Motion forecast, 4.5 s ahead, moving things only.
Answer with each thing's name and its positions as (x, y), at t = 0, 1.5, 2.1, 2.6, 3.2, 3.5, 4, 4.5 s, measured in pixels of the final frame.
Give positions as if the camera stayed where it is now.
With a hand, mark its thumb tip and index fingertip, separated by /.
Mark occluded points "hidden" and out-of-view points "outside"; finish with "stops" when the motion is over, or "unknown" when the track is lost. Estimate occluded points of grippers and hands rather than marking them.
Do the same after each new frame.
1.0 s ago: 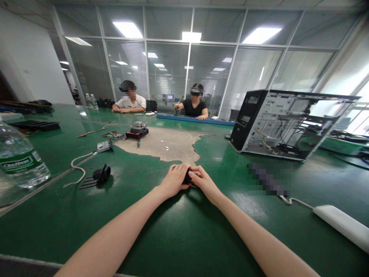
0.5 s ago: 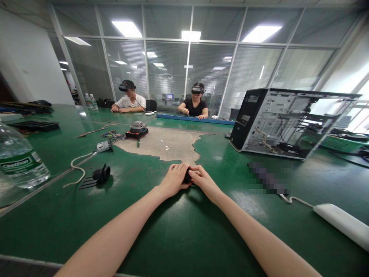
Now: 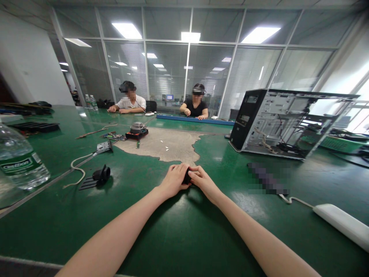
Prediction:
small black round cap: (190, 176) (202, 173) (188, 175) stops
right hand: (190, 174)/(190, 171) (200, 169)/(201, 167) (189, 177)/(189, 172) (189, 177)/(190, 173) (188, 176)/(190, 172) stops

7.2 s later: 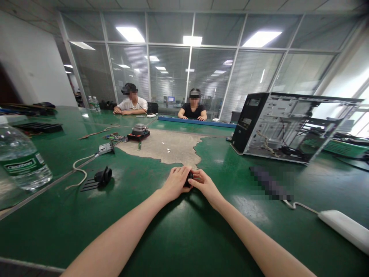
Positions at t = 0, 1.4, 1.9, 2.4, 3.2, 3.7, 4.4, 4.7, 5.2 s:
right hand: (190, 180)/(191, 174) (192, 177)/(191, 175) (191, 178)/(190, 174) (191, 177)/(190, 175) (197, 174)/(198, 172) (191, 181)/(192, 176) (191, 176)/(191, 175) stops

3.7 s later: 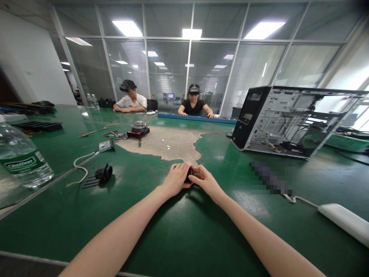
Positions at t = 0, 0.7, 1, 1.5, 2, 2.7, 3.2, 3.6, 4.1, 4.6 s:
small black round cap: (191, 174) (191, 176) (191, 174) (191, 175) (191, 175) (199, 174) (192, 174) stops
right hand: (191, 177)/(192, 172) (192, 172)/(191, 171) (191, 175)/(191, 171) (191, 173)/(190, 171) (190, 174)/(190, 171) (198, 169)/(199, 168) (190, 176)/(191, 170) (192, 172)/(190, 170) stops

